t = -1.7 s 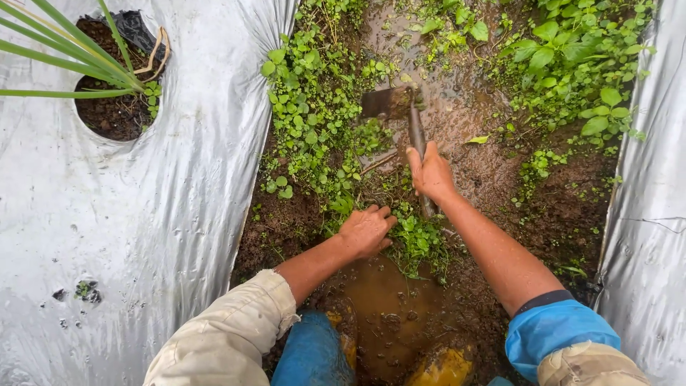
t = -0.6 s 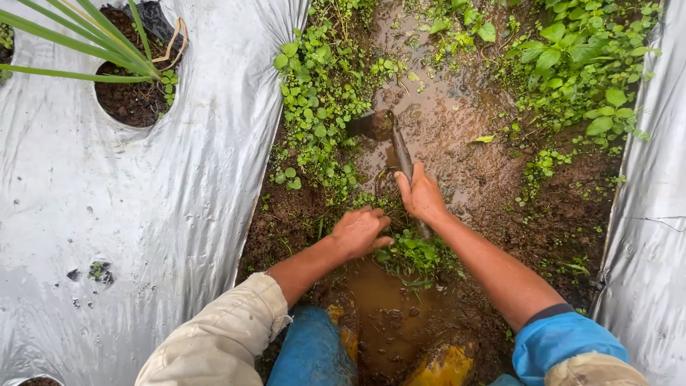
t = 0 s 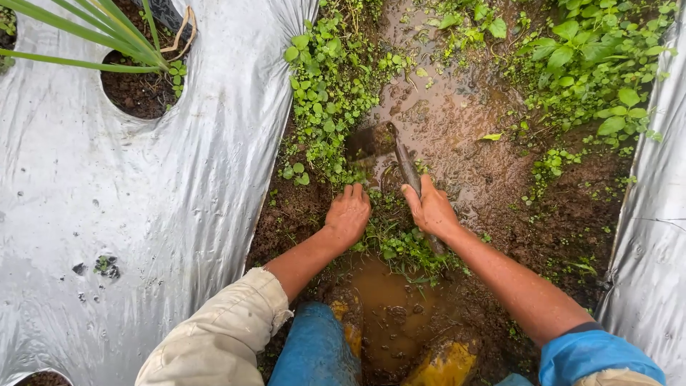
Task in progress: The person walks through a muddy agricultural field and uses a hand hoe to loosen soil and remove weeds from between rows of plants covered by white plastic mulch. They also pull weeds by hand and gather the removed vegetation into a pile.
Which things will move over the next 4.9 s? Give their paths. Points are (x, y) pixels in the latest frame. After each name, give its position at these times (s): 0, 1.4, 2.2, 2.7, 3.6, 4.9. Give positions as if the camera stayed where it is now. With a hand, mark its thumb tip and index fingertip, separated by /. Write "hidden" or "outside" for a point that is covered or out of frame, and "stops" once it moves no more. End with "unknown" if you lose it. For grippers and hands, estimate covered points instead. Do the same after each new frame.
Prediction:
small hand hoe: (404, 163) (400, 192) (457, 206) (459, 190) (498, 190) (496, 200)
pile of uprooted green weeds: (399, 241) (393, 233) (397, 242) (395, 218) stops
left hand: (359, 214)/(359, 201) (362, 238)/(371, 221) (433, 297)/(444, 254) (434, 283)/(450, 273) (449, 254)/(461, 243) (555, 278)/(560, 264)
right hand: (405, 188)/(413, 195) (407, 218)/(414, 223) (454, 231)/(460, 237) (459, 210)/(463, 215) (489, 210)/(488, 221) (617, 257)/(602, 249)

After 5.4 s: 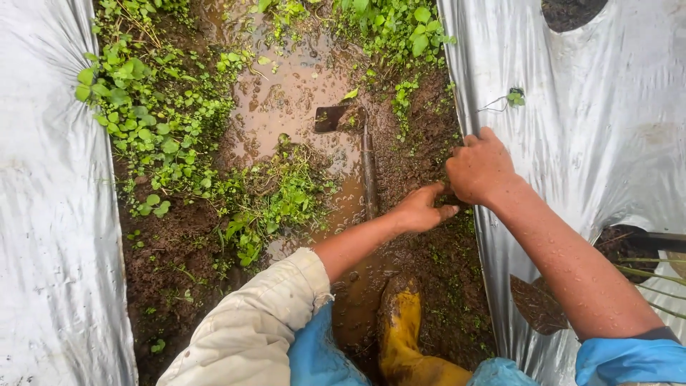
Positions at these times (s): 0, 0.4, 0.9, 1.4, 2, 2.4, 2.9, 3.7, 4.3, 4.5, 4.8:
pile of uprooted green weeds: (277, 200) (277, 200) (277, 200) (267, 203) (250, 218) stops
left hand: (452, 213)/(451, 192) (447, 212)/(446, 189) (388, 212)/(391, 189) (245, 224)/(250, 208) (113, 190)/(118, 176) (149, 169)/(155, 169) (135, 176)/(142, 171) (86, 181)/(97, 172) (100, 193)/(100, 189) (95, 195)/(91, 182) (94, 203)/(100, 184)
right hand: (461, 180)/(464, 185) (455, 175)/(458, 183) (414, 155)/(423, 159) (283, 172)/(286, 171) (174, 176)/(156, 154) (195, 164)/(192, 166) (184, 169)/(177, 170) (204, 163)/(199, 162) (164, 191)/(163, 188) (139, 200)/(125, 184) (167, 176)/(164, 176)

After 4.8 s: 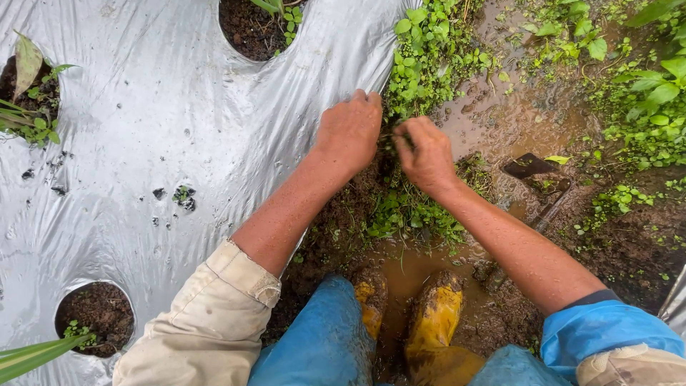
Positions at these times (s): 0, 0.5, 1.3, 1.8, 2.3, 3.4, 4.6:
pile of uprooted green weeds: (419, 210) (419, 210) (419, 210) (419, 210) (419, 210) (419, 210) (443, 216)
left hand: (358, 129)/(368, 115) (381, 139)/(390, 135) (390, 140)/(392, 142) (387, 142)/(391, 140) (383, 144)/(390, 142) (380, 146)/(388, 141) (400, 195)/(405, 188)
right hand: (400, 137)/(398, 135) (417, 155)/(422, 136) (438, 172)/(440, 161) (436, 162)/(435, 163) (415, 181)/(419, 178) (402, 181)/(409, 176) (430, 147)/(434, 138)

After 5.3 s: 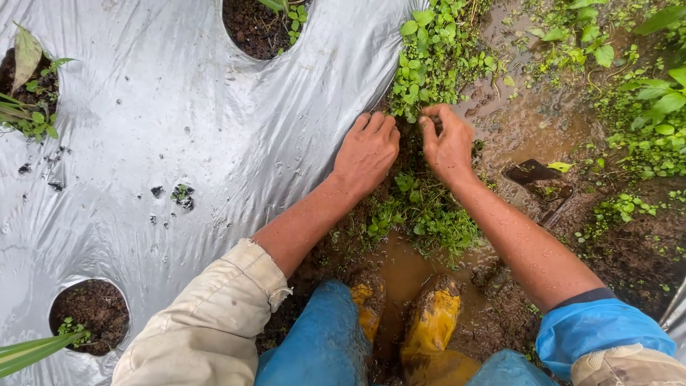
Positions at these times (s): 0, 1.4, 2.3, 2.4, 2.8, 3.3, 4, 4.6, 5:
left hand: (390, 139)/(387, 135) (386, 136)/(388, 122) stops
right hand: (424, 119)/(422, 118) (424, 105)/(429, 96) (412, 89)/(412, 88) (424, 97)/(422, 96) (395, 83)/(405, 72) (404, 75)/(409, 63) (411, 85)/(421, 75) (404, 73)/(421, 66) (426, 78)/(428, 78)

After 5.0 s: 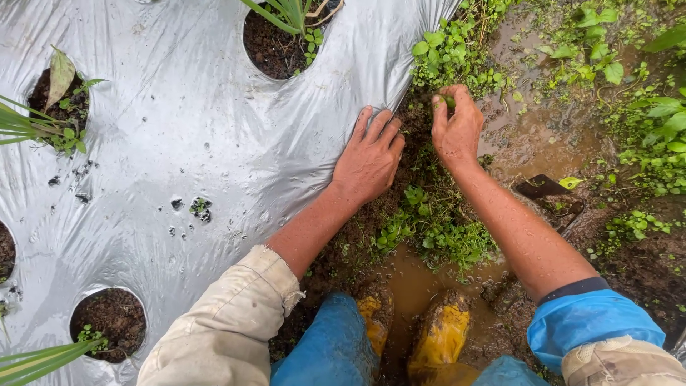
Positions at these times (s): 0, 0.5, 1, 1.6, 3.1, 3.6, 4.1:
right hand: (436, 97)/(438, 97) (429, 84)/(430, 80) (433, 114)/(430, 113) (438, 83)/(450, 74) (431, 130)/(434, 131) (437, 125)/(435, 129) (438, 118)/(438, 110)

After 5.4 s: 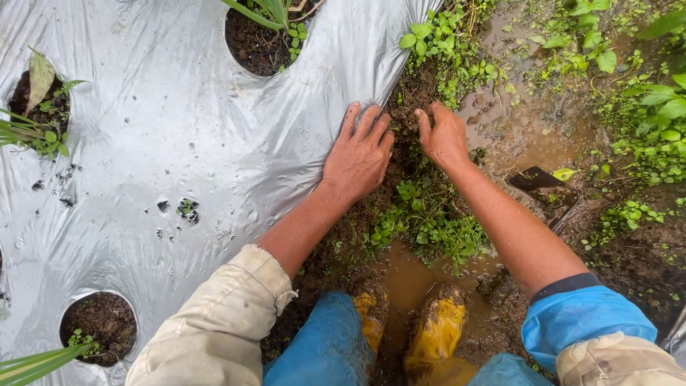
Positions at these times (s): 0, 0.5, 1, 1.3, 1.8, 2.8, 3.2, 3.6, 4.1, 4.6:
right hand: (418, 115)/(426, 115) (407, 177)/(418, 179) (420, 137)/(421, 132) (409, 178)/(412, 178) (422, 140)/(421, 137) (425, 145)/(428, 132) (441, 143)/(439, 141) (417, 164)/(419, 157) (419, 166)/(431, 143) (416, 177)/(417, 171)

